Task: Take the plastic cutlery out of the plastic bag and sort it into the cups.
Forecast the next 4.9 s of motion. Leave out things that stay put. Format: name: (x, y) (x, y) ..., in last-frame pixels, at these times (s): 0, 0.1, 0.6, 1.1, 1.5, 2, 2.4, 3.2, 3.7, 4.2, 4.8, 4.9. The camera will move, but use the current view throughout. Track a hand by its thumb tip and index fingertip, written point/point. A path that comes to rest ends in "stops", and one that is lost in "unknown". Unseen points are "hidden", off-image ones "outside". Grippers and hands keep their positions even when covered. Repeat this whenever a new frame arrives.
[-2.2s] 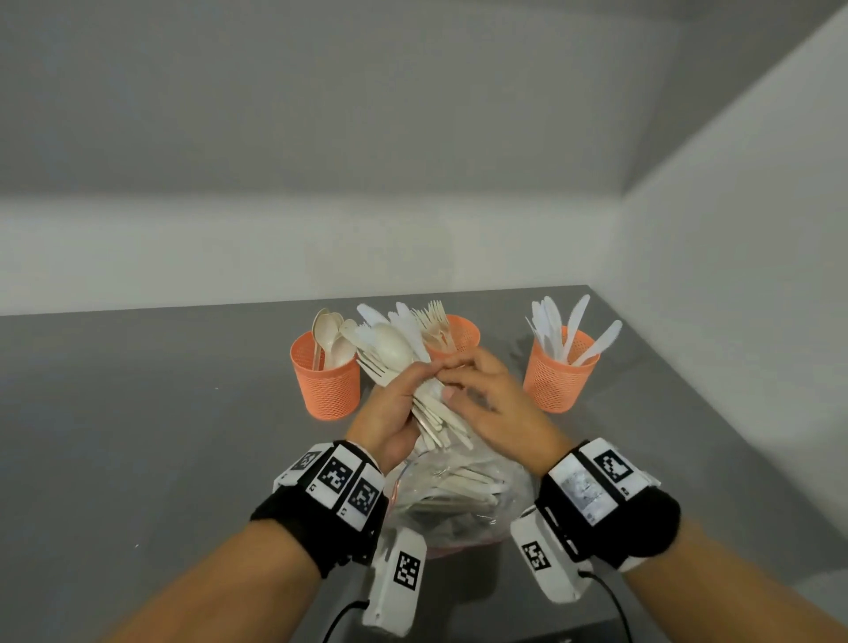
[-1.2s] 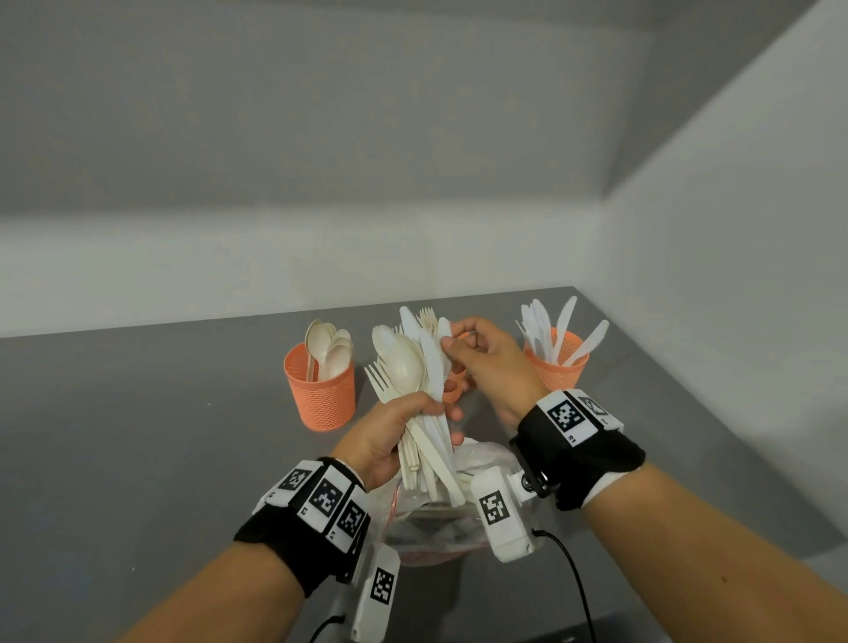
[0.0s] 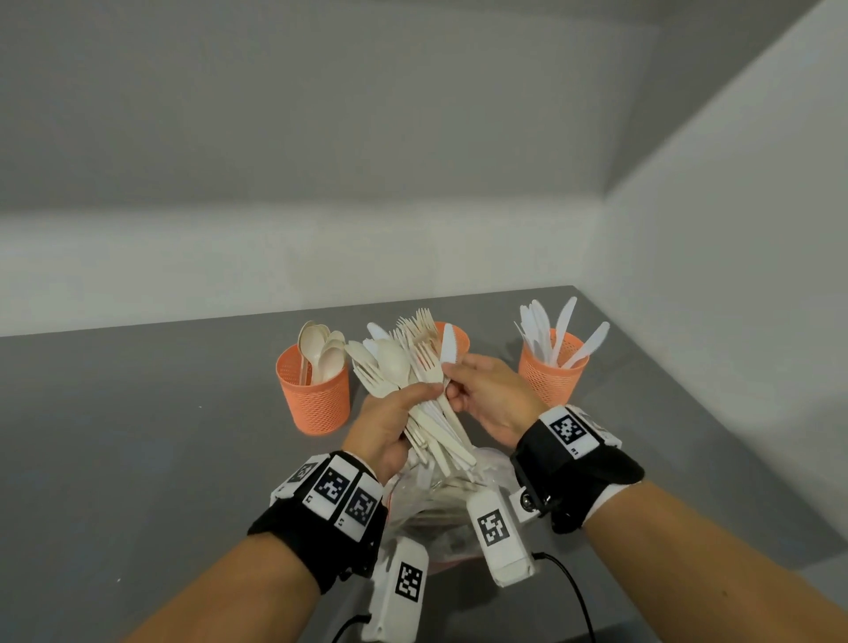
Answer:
bunch of mixed plastic cutlery: (412, 395) (413, 393) (391, 382) (389, 377) (397, 377) (401, 374) (406, 374) (396, 365) (396, 369) (411, 373) (422, 356) (422, 355)
few white plastic knives: (448, 369) (450, 367) (449, 365) (448, 392) (454, 385) (456, 369) (455, 375) (473, 377) (469, 378) (478, 376) (580, 283) (563, 326)
left hand: (444, 392)/(446, 378) (446, 387)/(450, 376) (425, 374)/(429, 364) (423, 380)/(440, 369) (427, 371)/(437, 360) (426, 375)/(447, 350) (436, 362)/(449, 354) (427, 356)/(441, 341) (430, 364)/(443, 355) (440, 368)/(447, 357) (454, 346)/(458, 348) (454, 351)/(458, 346)
right hand: (442, 365)/(435, 375) (442, 364)/(439, 372) (413, 364)/(417, 354) (410, 395)/(405, 366) (415, 394)/(420, 393) (414, 367)/(411, 358) (426, 370)/(431, 384) (433, 385)/(431, 386) (434, 387)/(435, 389) (447, 376)/(449, 394) (564, 269)/(559, 277) (552, 292)/(548, 301)

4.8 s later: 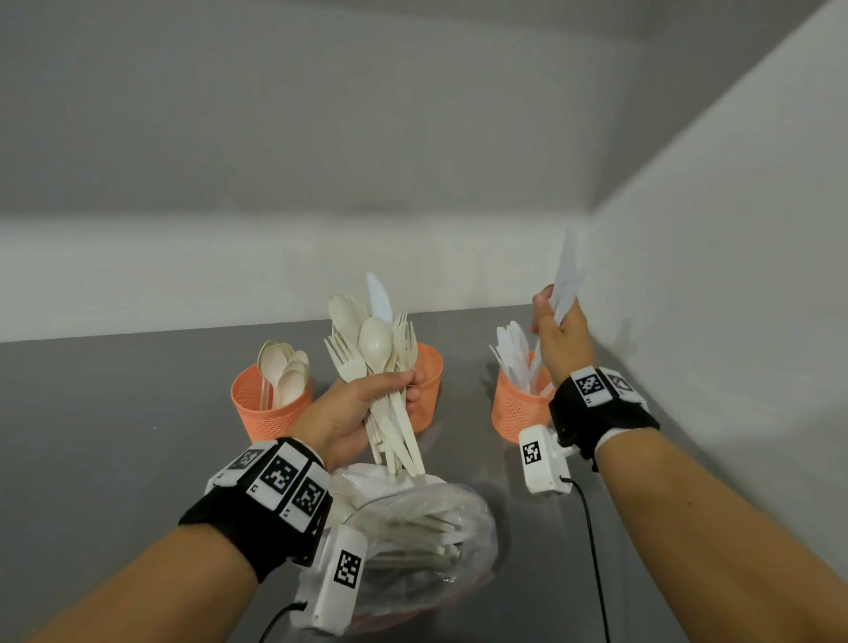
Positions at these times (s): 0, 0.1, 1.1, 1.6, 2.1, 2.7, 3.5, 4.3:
bunch of mixed plastic cutlery: (382, 384) (381, 383) (383, 385) (371, 395) (315, 396) (380, 374) (384, 381) (324, 395)
few white plastic knives: (556, 308) (538, 351) hidden hidden hidden hidden hidden hidden
few white plastic knives: hidden hidden (396, 321) (393, 327) (443, 289) (572, 266) hidden hidden
left hand: (416, 374)/(421, 376) (416, 380)/(422, 374) (416, 395)/(417, 367) (402, 400)/(402, 379) (346, 403)/(347, 386) (416, 363)/(419, 368) (420, 376)/(426, 358) (358, 390)/(355, 383)
right hand: (540, 292)/(535, 300) (528, 315)/(524, 324) (392, 309)/(394, 287) (397, 304)/(398, 315) (476, 254)/(468, 261) (600, 231)/(593, 242) (418, 372)/(414, 364) (400, 328)/(388, 342)

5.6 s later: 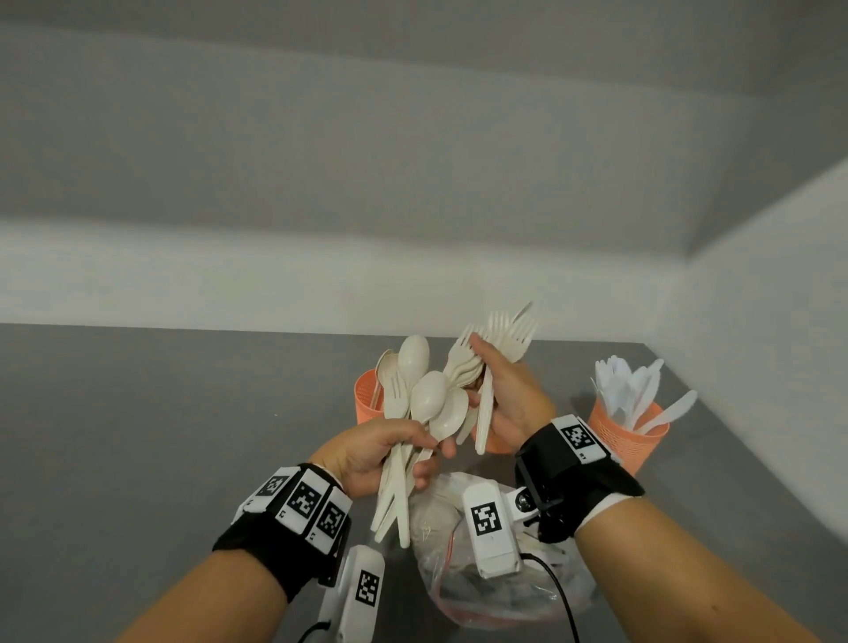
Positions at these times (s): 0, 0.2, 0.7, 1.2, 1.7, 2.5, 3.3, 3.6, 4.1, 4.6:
bunch of mixed plastic cutlery: (413, 431) (418, 431) (435, 432) (421, 396) (423, 384) (445, 394) (460, 396) (458, 389) (451, 391) (423, 388)
bunch of cream plastic forks: (490, 371) (483, 378) (500, 367) (561, 335) (514, 373) hidden hidden hidden hidden hidden
few cream plastic forks: hidden hidden hidden hidden hidden (458, 403) (478, 390) (492, 365) (571, 309) (527, 372)
left hand: (441, 445)/(460, 440) (449, 451)/(461, 445) (464, 455)/(466, 457) (457, 385)/(441, 397) (445, 379)/(450, 371) (474, 405)/(485, 367) (481, 407)/(492, 379) (477, 404)/(480, 364) (460, 401)/(474, 397) (440, 372)/(448, 374)
right hand: (463, 338)/(452, 353) (446, 361)/(444, 371) (472, 337)/(472, 331) (549, 296)/(565, 295) (508, 334)/(506, 339) (441, 365)/(446, 371) (485, 355)/(478, 362) (450, 358)/(465, 362) (566, 286)/(562, 281) (514, 338)/(515, 341)

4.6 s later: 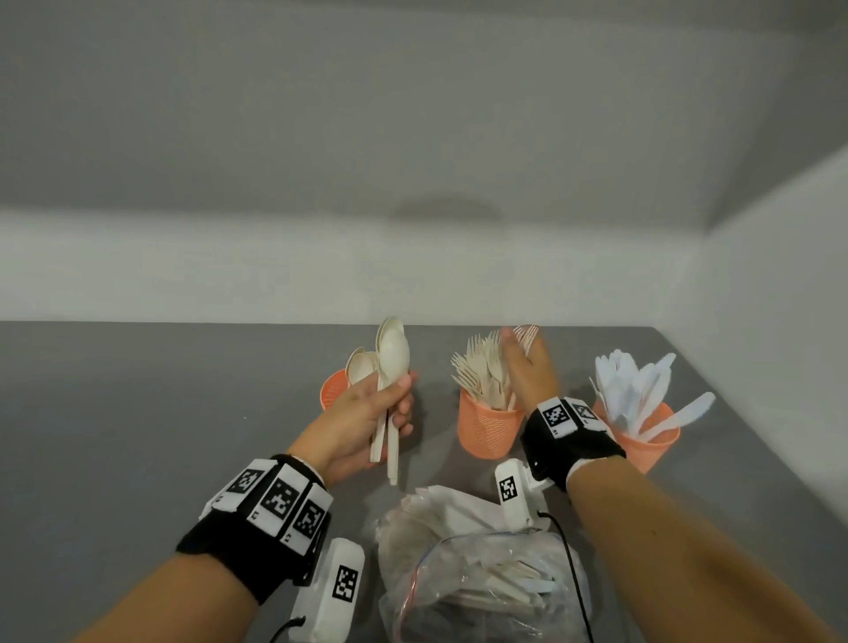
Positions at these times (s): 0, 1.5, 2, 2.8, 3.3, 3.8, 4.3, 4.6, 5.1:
clear plastic zip bag: (484, 573) hidden (468, 517) (466, 524) (492, 553) (470, 570) stops
second bunch of mixed plastic cutlery: hidden (505, 570) (442, 522) (456, 521) (546, 460) (465, 449) (413, 418) (410, 426) (417, 430)

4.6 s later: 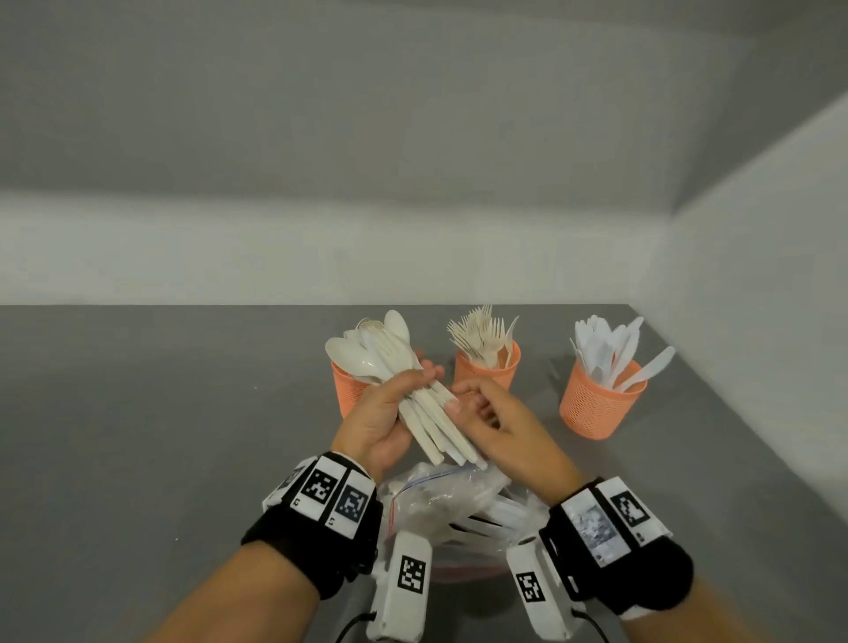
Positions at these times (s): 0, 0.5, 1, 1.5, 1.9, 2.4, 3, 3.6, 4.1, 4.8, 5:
second bunch of mixed plastic cutlery: (412, 387) (419, 390) (418, 389) (423, 386) (412, 367) (406, 364) (412, 365) (466, 372) (448, 364) (422, 361) (420, 362)
few white plastic knives: hidden hidden hidden (448, 387) (460, 357) (483, 388) (586, 403) (620, 359) hidden hidden hidden
few white plastic knives: hidden hidden hidden hidden hidden hidden hidden (520, 409) (494, 389) (482, 377) (501, 391)
left hand: (437, 369)/(430, 357) (442, 368)/(451, 364) (444, 366)/(451, 354) (455, 364)/(467, 357) (441, 349)/(445, 342) (431, 341)/(431, 341) (443, 350)/(437, 347) (505, 344)/(506, 343) (481, 349)/(479, 335) (459, 343)/(459, 337) (461, 342)/(464, 339)
right hand: (445, 405)/(442, 394) (441, 380)/(414, 405) (445, 388)/(444, 388) (450, 374)/(447, 384) (454, 381)/(450, 372) (474, 402)/(480, 425) (585, 414)/(574, 420) (608, 341)/(608, 335) (489, 413)/(479, 381) (502, 397)/(485, 385) (520, 409)/(501, 394)

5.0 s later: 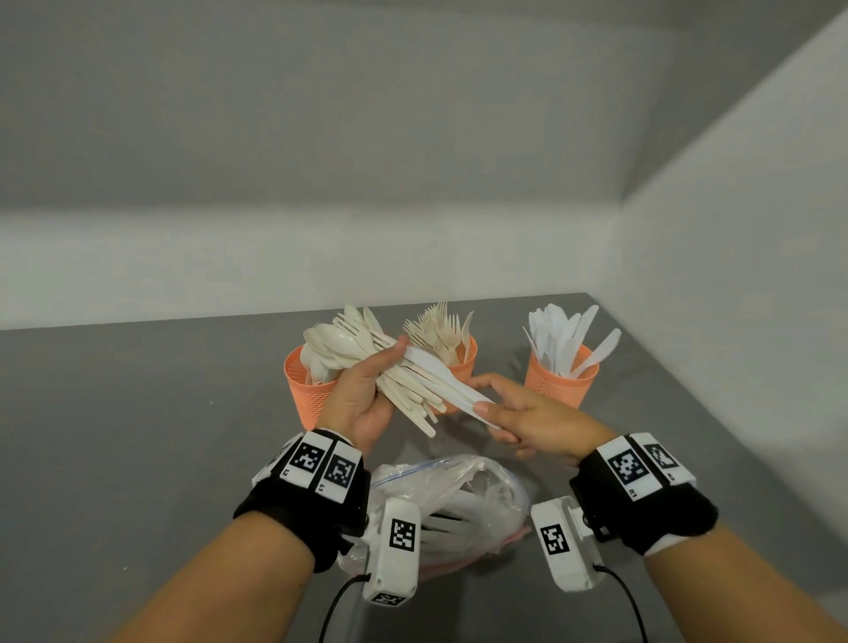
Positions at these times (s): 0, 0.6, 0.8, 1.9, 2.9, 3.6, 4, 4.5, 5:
second bunch of mixed plastic cutlery: (378, 365) (415, 360) (395, 352) (429, 358) (381, 386) (375, 388) (367, 394) (369, 396) (373, 399)
few white plastic knives: (453, 387) (495, 413) (559, 405) hidden hidden hidden hidden hidden hidden
left hand: (410, 342)/(410, 339) (448, 347)/(449, 342) (424, 333)/(417, 326) (459, 345)/(456, 329) (411, 376)/(409, 367) (398, 362)/(408, 352) (389, 370)/(398, 362) (393, 387)/(403, 360) (394, 395)/(400, 363)
right hand: (471, 404)/(454, 391) (485, 426)/(482, 433) (551, 415)/(530, 390) (423, 418)/(419, 339) (366, 428)/(364, 439) (399, 373)/(386, 379) (385, 388)/(378, 371) (386, 394)/(377, 379) (389, 402)/(382, 390)

